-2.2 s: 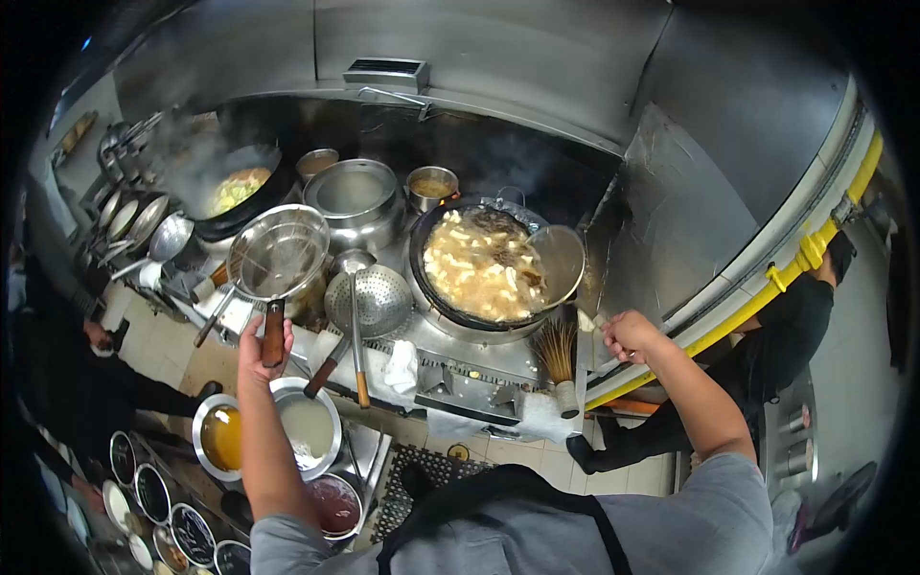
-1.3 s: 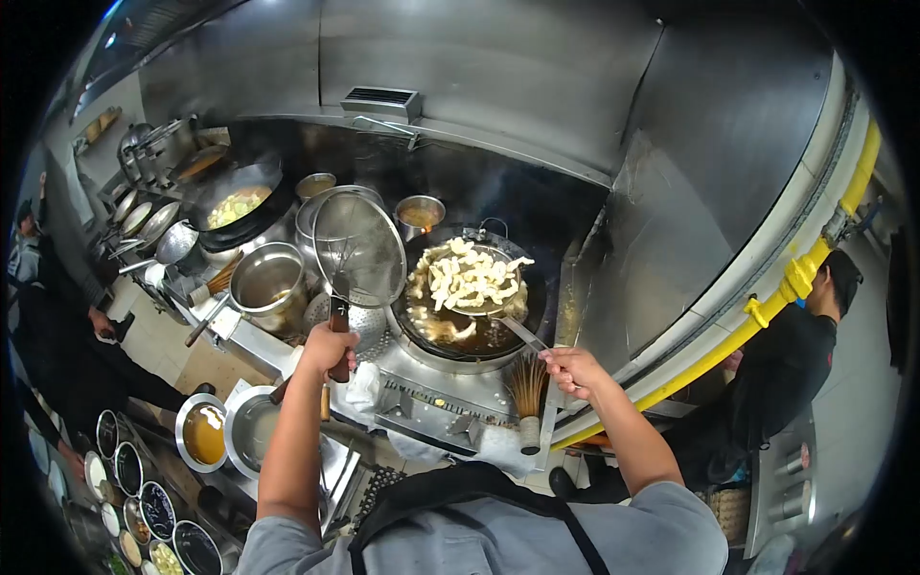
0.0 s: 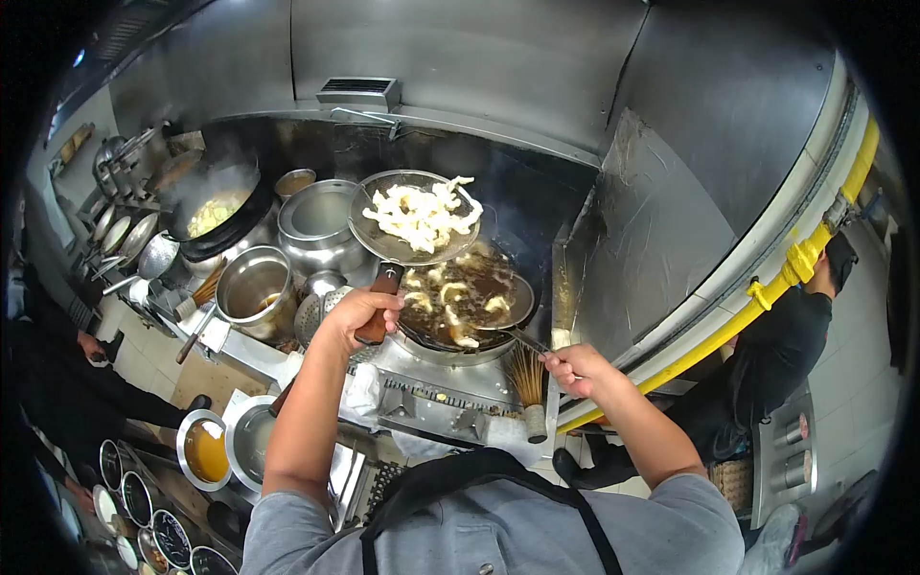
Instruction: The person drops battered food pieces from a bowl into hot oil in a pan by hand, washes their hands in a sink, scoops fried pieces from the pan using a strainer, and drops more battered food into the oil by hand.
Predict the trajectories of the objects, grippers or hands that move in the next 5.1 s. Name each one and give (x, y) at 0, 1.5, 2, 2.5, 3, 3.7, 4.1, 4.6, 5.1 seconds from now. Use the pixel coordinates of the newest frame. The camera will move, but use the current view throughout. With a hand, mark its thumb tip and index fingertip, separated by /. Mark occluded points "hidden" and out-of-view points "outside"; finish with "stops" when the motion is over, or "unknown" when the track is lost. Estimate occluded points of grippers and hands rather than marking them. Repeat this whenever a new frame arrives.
wire strainer with wooden handle: (414, 218) (360, 253) (436, 268) (423, 251) (359, 228) (394, 260) (446, 272) (407, 249) (253, 265)
mesh skimmer with metal handle: (494, 300) (472, 256) (491, 213) (512, 284) (443, 290) (489, 205) (517, 188) (558, 234) (274, 288)
batch of pale fried strips: (421, 214) (365, 250) (442, 260) (429, 241) (366, 217) (398, 252) (452, 268) (413, 241) (258, 255)
left hand: (401, 301)/(403, 296) (363, 342)/(357, 338) (425, 348)/(421, 345) (410, 331)/(413, 326) (355, 318)/(356, 309) (392, 347)/(388, 343) (435, 348)/(434, 343) (392, 336)/(394, 329) (255, 345)/(257, 337)
right hand: (551, 353)/(546, 357) (536, 335)/(533, 334) (571, 344)/(568, 330) (576, 372)/(572, 368) (516, 362)/(511, 366) (577, 323)/(572, 317) (588, 321)/(583, 308) (584, 342)/(581, 334) (310, 339)/(308, 338)

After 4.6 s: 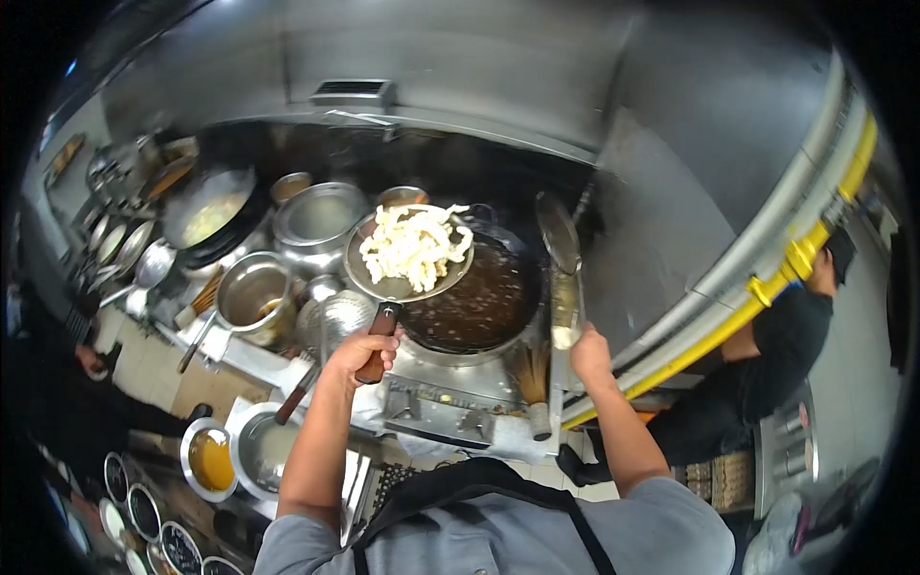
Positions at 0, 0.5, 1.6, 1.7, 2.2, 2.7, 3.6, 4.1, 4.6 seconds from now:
wire strainer with wooden handle: (408, 253) (254, 272) (247, 284) stops
mesh skimmer with metal handle: (558, 233) (273, 295) hidden hidden hidden (271, 319) stops
steel bowl of battered food: hidden hidden hidden outside outside (414, 385) (422, 355) (403, 346) (404, 333)
batch of pale fried strips: (414, 244) (258, 262) (249, 276) stops
left hand: (398, 342)/(400, 334) (259, 355)/(260, 346) outside outside outside (399, 411)/(400, 402) (398, 373)/(403, 368) (381, 366)/(387, 363) (382, 354)/(386, 351)
right hand: (587, 340)/(584, 333) (315, 347)/(313, 346) outside outside outside (436, 307)/(432, 297) (422, 345)/(421, 341) (444, 276)/(443, 275) (438, 291)/(437, 287)

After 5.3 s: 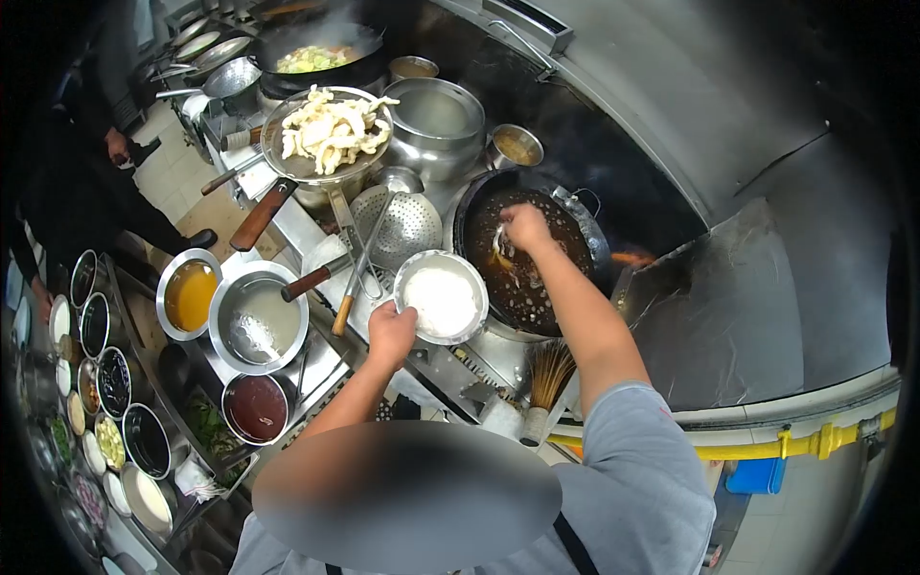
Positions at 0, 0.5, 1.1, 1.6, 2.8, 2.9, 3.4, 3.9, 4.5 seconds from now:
steel bowl of battered food: (440, 298) (473, 286) (435, 302) (470, 301) (460, 316) (481, 314) (467, 296) (430, 307) (478, 295)
battered food strip: hidden (499, 287) (558, 296) hidden hidden hidden hidden hidden hidden
battered food strip: hidden hidden hidden hidden hidden hidden (529, 245) (523, 219) hidden
left hand: (411, 310)/(417, 307) (439, 296)/(446, 294) (405, 314)/(411, 309) (435, 312)/(442, 311) (424, 328)/(431, 327) (445, 324)/(454, 321) (436, 306)/(443, 301) (401, 324)/(404, 322) (447, 308)/(456, 301)
right hand: (505, 223)/(504, 216) (509, 291)/(506, 281) (554, 301)/(564, 296) (482, 315)/(483, 303) (579, 266)/(579, 258) (520, 310)/(524, 300) (550, 255)/(550, 243) (538, 211)/(530, 204) (500, 324)/(497, 312)

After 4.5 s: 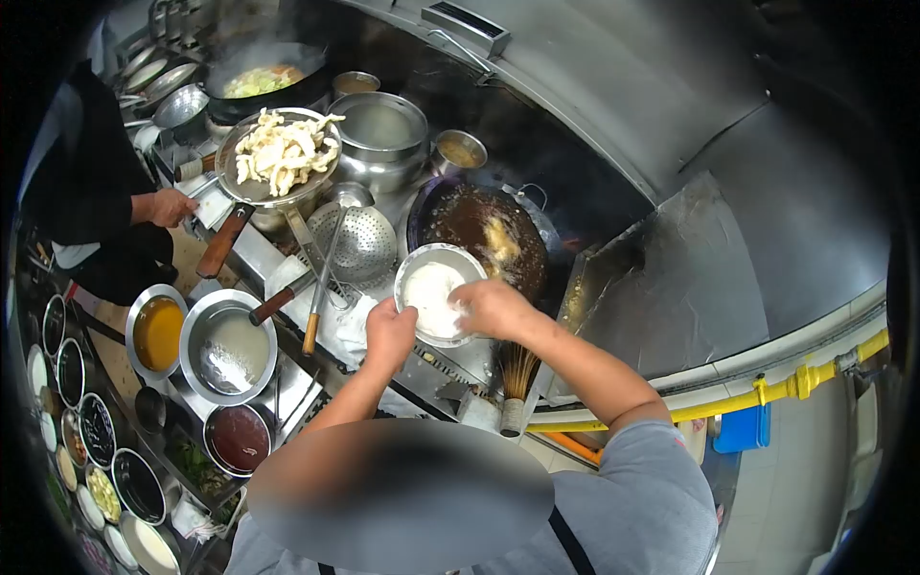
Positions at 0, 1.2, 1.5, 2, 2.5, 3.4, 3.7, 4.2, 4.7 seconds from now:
steel bowl of battered food: (440, 295) (425, 301) (400, 322) (420, 317) (464, 317) (396, 323) (441, 318) (442, 310) (421, 317)
battered food strip: hidden (508, 243) (470, 271) hidden hidden hidden hidden hidden hidden
battered food strip: hidden hidden hidden hidden hidden hidden (436, 316) (521, 275) hidden
left hand: (412, 311)/(419, 304) (398, 317)/(404, 310) (375, 341)/(380, 336) (394, 337)/(401, 332) (430, 329)/(438, 321) (370, 343)/(377, 338) (408, 328)/(413, 324) (411, 321)/(417, 315) (393, 334)/(400, 327)
right hand: (464, 319)/(460, 309) (520, 249)/(513, 240) (480, 259)/(478, 242) (443, 294)/(440, 284) (456, 326)/(447, 311) (464, 243)/(459, 241) (440, 325)/(439, 309) (516, 275)/(523, 270) (549, 255)/(551, 247)

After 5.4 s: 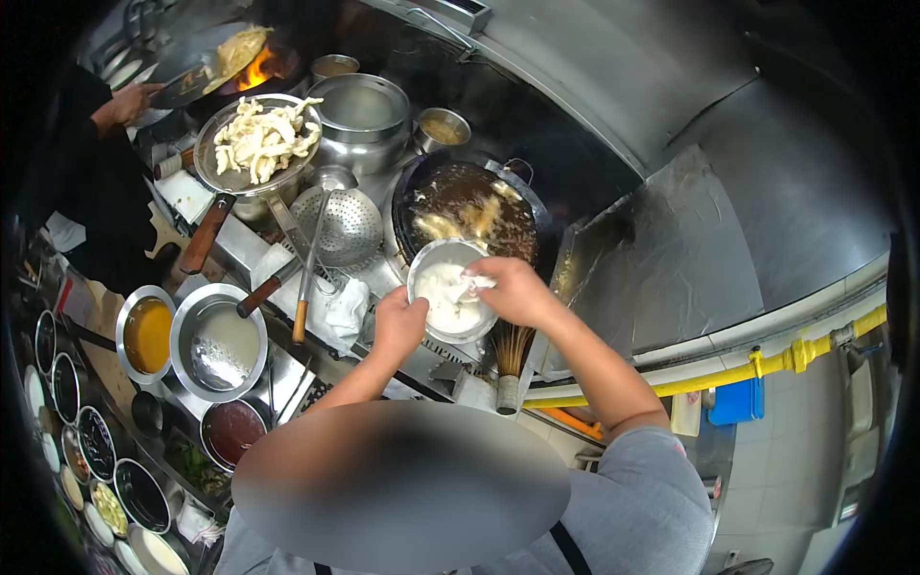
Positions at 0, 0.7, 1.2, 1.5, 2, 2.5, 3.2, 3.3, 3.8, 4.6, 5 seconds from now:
steel bowl of battered food: (453, 290) (409, 285) (427, 281) (446, 284) (406, 295) (417, 286) (423, 290) (411, 290) stops
battered food strip: (471, 285) (518, 245) hidden hidden hidden hidden hidden hidden hidden hidden hidden
battered food strip: hidden hidden hidden (453, 282) (470, 198) hidden hidden hidden hidden hidden hidden
left hand: (422, 303)/(431, 293) (381, 305)/(388, 300) (398, 298)/(404, 291) (415, 297)/(422, 290) (379, 317)/(384, 309) (391, 307)/(398, 299) (396, 303)/(402, 297) (386, 308)/(393, 301) (381, 314)/(388, 307) stops
right hand: (479, 290)/(471, 274) (528, 221)/(533, 222) (505, 214)/(498, 212) (460, 290)/(458, 274) (479, 194)/(474, 189) (493, 216)/(488, 212) (505, 218)/(501, 209) (506, 221)/(503, 209) (458, 216)/(455, 207) (538, 247)/(543, 241) (474, 229)/(472, 218)

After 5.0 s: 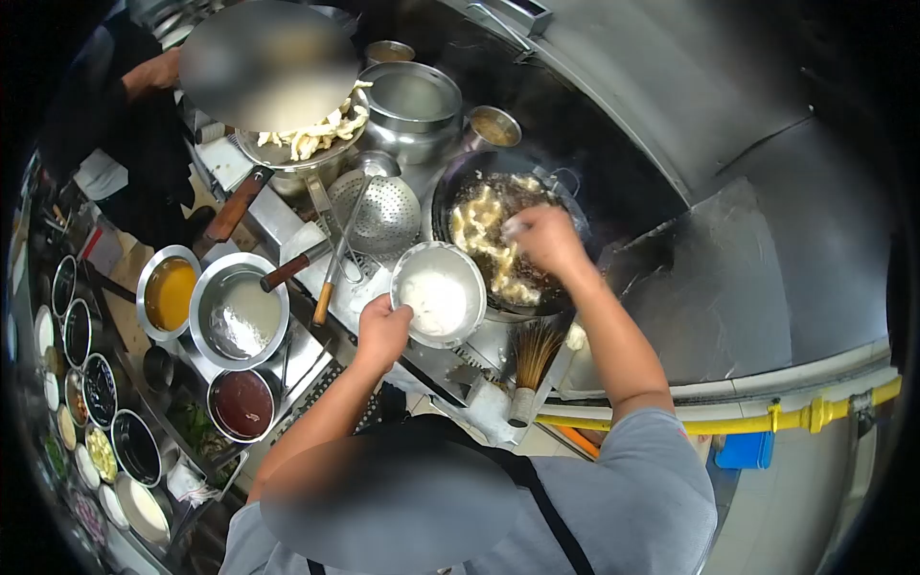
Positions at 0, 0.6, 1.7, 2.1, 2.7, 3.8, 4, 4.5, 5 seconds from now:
steel bowl of battered food: (437, 295) (478, 282) (446, 259) (488, 273) (476, 276) (498, 274) (511, 262) (514, 263) (447, 257)
battered food strip: hidden (510, 255) (542, 267) hidden hidden hidden hidden hidden hidden
battered food strip: hidden hidden hidden hidden hidden (534, 246) (531, 243) (571, 216) (535, 233)
left hand: (408, 311)/(417, 307) (445, 290)/(454, 282) (416, 277)/(421, 271) (454, 285)/(462, 277) (441, 286)/(449, 277) (464, 276)/(471, 274) (478, 266)/(485, 261) (485, 266)/(488, 264) (415, 271)/(422, 266)
right hand: (513, 235)/(512, 224) (521, 261)/(516, 240) (544, 263)/(548, 258) (503, 291)/(500, 286) (550, 257)/(546, 249) (541, 245)/(538, 224) (547, 240)/(547, 224) (596, 206)/(596, 184) (547, 215)/(549, 207)

